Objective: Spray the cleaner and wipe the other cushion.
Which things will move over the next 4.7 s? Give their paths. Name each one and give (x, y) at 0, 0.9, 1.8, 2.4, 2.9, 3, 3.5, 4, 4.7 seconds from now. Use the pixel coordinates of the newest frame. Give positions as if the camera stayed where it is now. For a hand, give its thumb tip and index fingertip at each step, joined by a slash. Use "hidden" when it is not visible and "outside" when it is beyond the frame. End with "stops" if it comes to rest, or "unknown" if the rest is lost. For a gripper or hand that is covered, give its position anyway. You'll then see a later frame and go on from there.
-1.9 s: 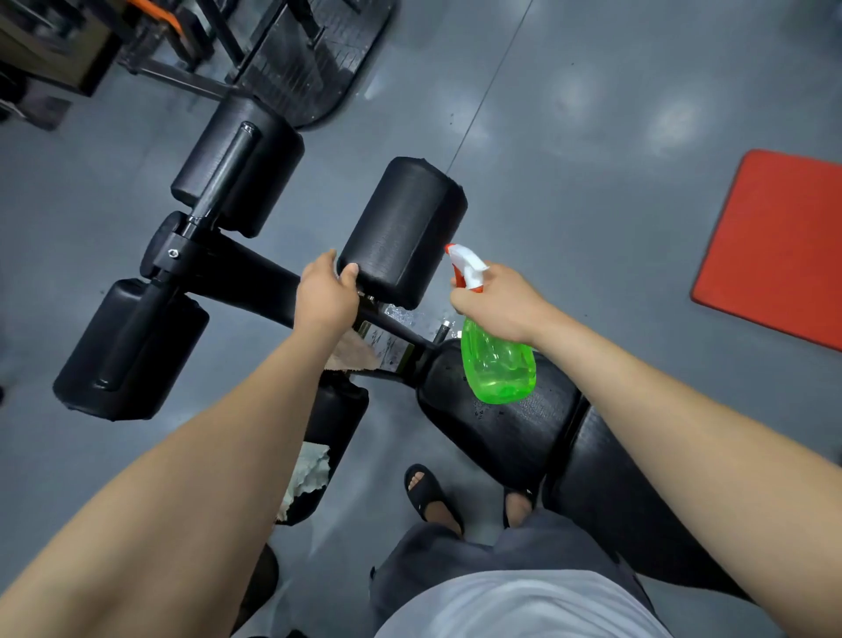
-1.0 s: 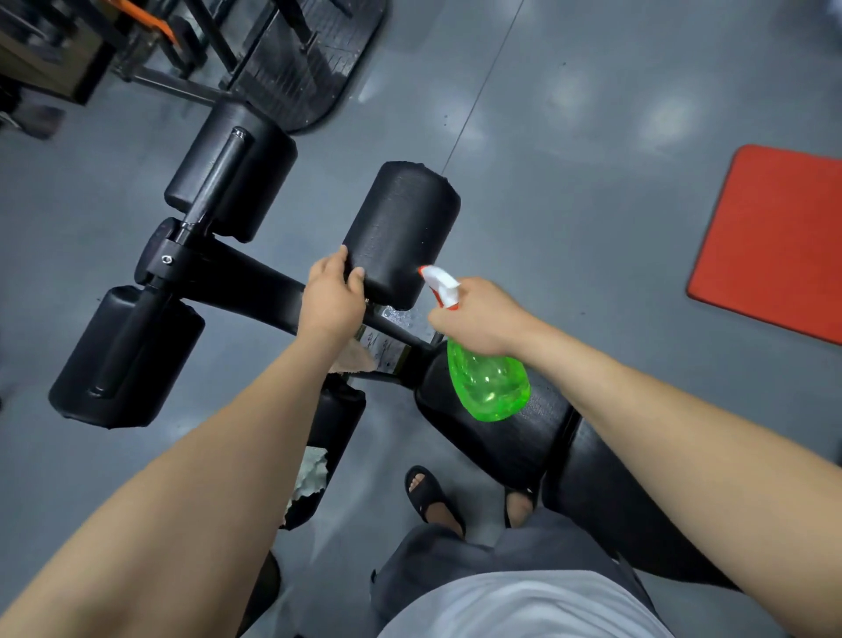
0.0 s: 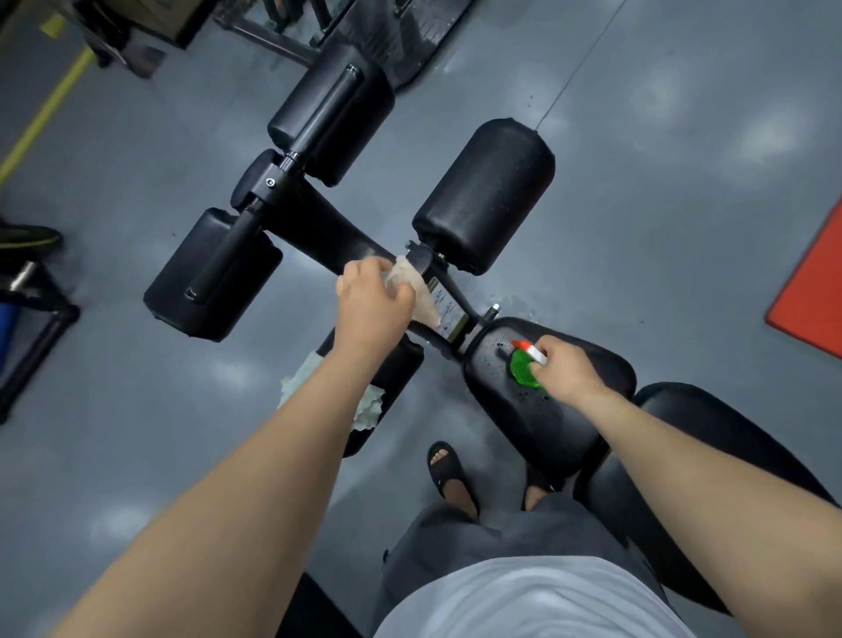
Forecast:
crumpled beige wipe: (413, 289) (493, 269) (558, 139) (486, 197) (522, 152) (497, 176) (510, 156) (464, 213) (453, 221)
left hand: (399, 282)/(388, 263) (469, 255)/(477, 254) (416, 204)/(421, 222) (416, 204)/(418, 225) (416, 204)/(418, 221) (416, 205)/(423, 223) (421, 207)/(422, 223) (418, 204)/(421, 221) (415, 210)/(414, 214)
right hand: (538, 367)/(538, 365) (484, 277)/(491, 275) (554, 144)/(558, 146) (499, 213)/(492, 201) (521, 165)/(521, 162) (502, 187)/(500, 187) (520, 147)/(514, 133) (471, 225)/(464, 209) (460, 230)/(449, 213)

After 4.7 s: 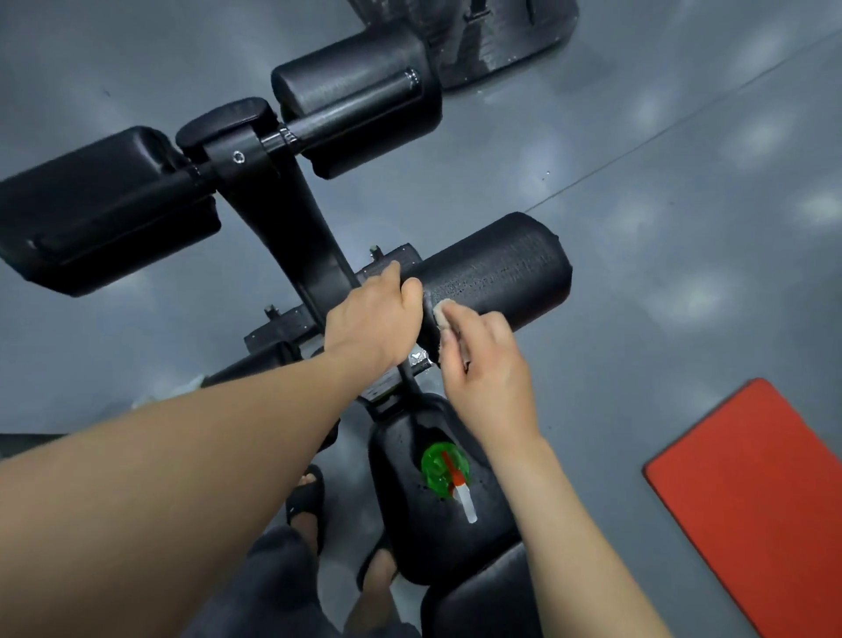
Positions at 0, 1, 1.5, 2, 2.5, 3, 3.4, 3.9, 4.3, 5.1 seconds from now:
crumpled beige wipe: (443, 314) (535, 253) (515, 261) (464, 296) (527, 258) (479, 272) (508, 260) (550, 248) (525, 285) (457, 305)
left hand: (406, 279)/(402, 272) (404, 269)/(396, 293) (407, 277)/(398, 278) (405, 280)/(399, 289) (406, 273)/(400, 278) (404, 275)/(400, 290) (407, 280)/(397, 291) (407, 279)/(396, 294) (440, 349)/(402, 279) (452, 353)/(402, 261)
right hand: (447, 332)/(443, 306) (537, 259)/(535, 243) (520, 271)/(516, 254) (468, 312)/(466, 286) (532, 260)/(530, 244) (485, 282)/(481, 267) (506, 272)/(509, 250) (547, 245)/(558, 246) (518, 297)/(536, 275) (450, 290)/(485, 308)

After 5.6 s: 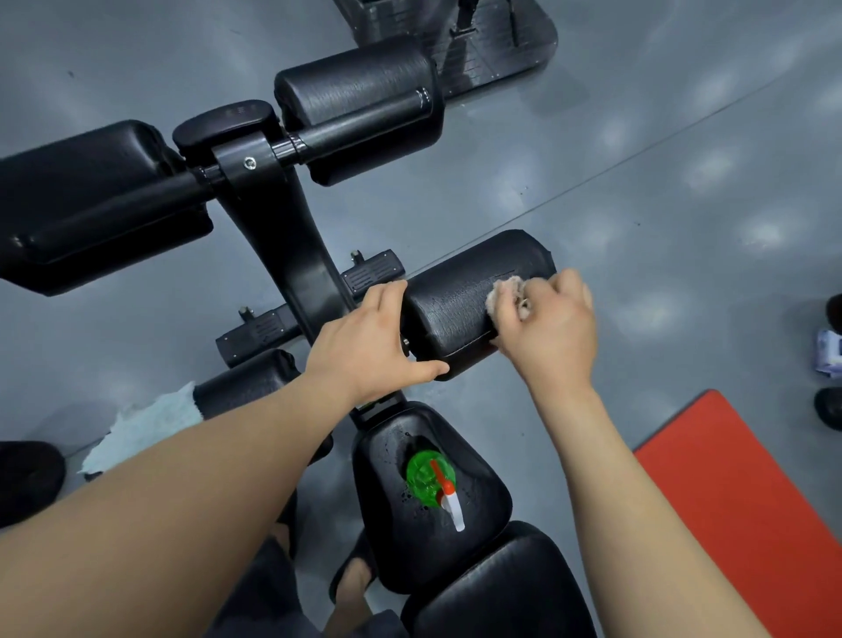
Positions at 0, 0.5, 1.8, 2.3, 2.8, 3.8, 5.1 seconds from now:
crumpled beige wipe: (507, 299) (529, 296) (475, 307) (511, 270) (523, 261) (474, 303) (503, 279)
left hand: (450, 364)/(405, 277) (452, 362)/(406, 275) (451, 358)/(408, 278) (443, 341)/(407, 278) stops
right hand: (509, 286)/(523, 311) (539, 270)/(551, 282) (489, 322)/(477, 296) (528, 291)/(520, 255) (544, 290)/(531, 246) (484, 301)/(487, 275) (522, 302)/(511, 256)

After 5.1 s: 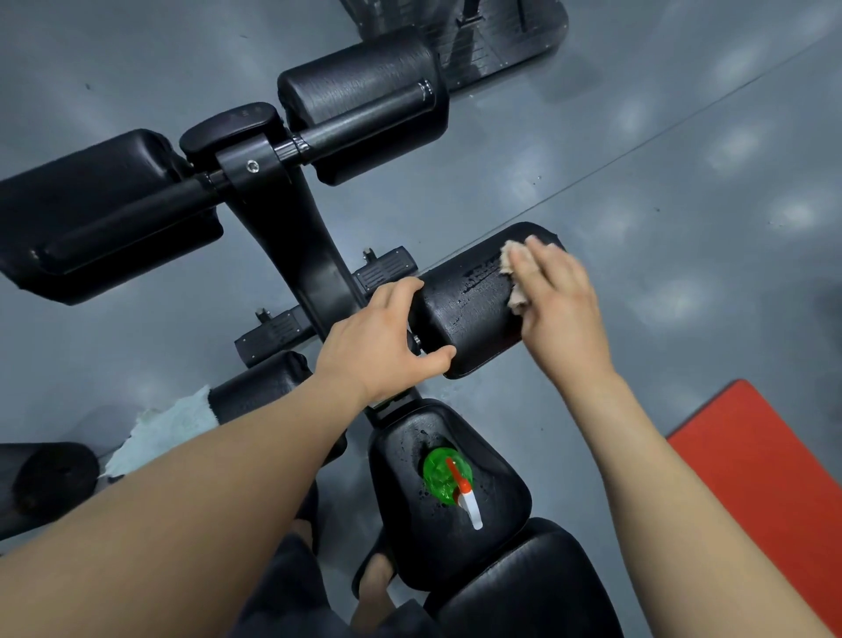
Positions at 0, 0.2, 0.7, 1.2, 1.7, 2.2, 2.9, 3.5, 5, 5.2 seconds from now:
crumpled beige wipe: (513, 274) (533, 259) (530, 261) (537, 261) (479, 285) (441, 316) (443, 310) (459, 295) (520, 266) (535, 251)
left hand: (454, 345)/(420, 279) (446, 325)/(415, 272) (452, 333)/(414, 268) (422, 320)/(414, 272) (408, 317)/(416, 274) stops
right hand: (533, 296)/(522, 249) (558, 288)/(543, 238) (555, 292)/(539, 242) (544, 262)/(546, 244) (497, 294)/(490, 265) (463, 332)/(444, 302) (476, 329)/(449, 301) (493, 322)/(466, 294) (548, 285)/(527, 258) (554, 275)/(533, 248)

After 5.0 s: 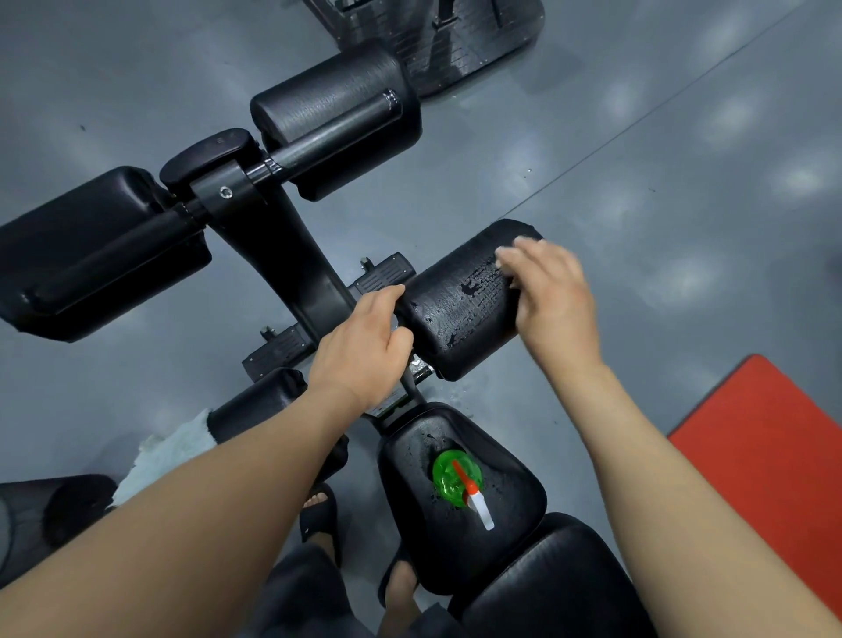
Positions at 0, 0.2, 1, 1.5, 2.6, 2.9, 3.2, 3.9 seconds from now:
crumpled beige wipe: (504, 263) (517, 247) (433, 320) (440, 330) (477, 269) (504, 266) (511, 300) (451, 298)
right hand: (533, 279)/(510, 254) (538, 269)/(516, 244) (465, 355)/(427, 322) (466, 367)/(437, 332) (505, 292)/(480, 263) (524, 293)/(501, 260) (530, 329)/(509, 291) (479, 325)/(448, 301)

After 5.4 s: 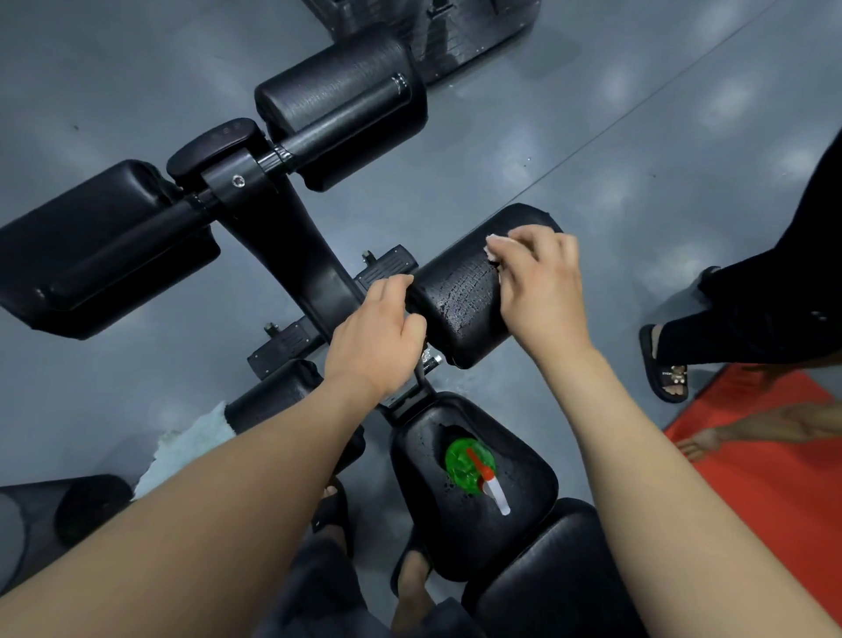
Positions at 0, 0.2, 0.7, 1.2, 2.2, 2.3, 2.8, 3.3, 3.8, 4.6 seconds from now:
crumpled beige wipe: (495, 251) (511, 265) (482, 253) (454, 274) (534, 222) (536, 219) (538, 222) (511, 244) (480, 267) (511, 216)
right hand: (511, 265)/(494, 244) (526, 284)/(513, 262) (506, 268)/(486, 248) (479, 290)/(457, 267) (554, 245)/(531, 227) (554, 238)/(531, 222) (557, 249)/(535, 228) (538, 267)/(514, 242) (509, 282)/(485, 263) (531, 228)/(513, 219)

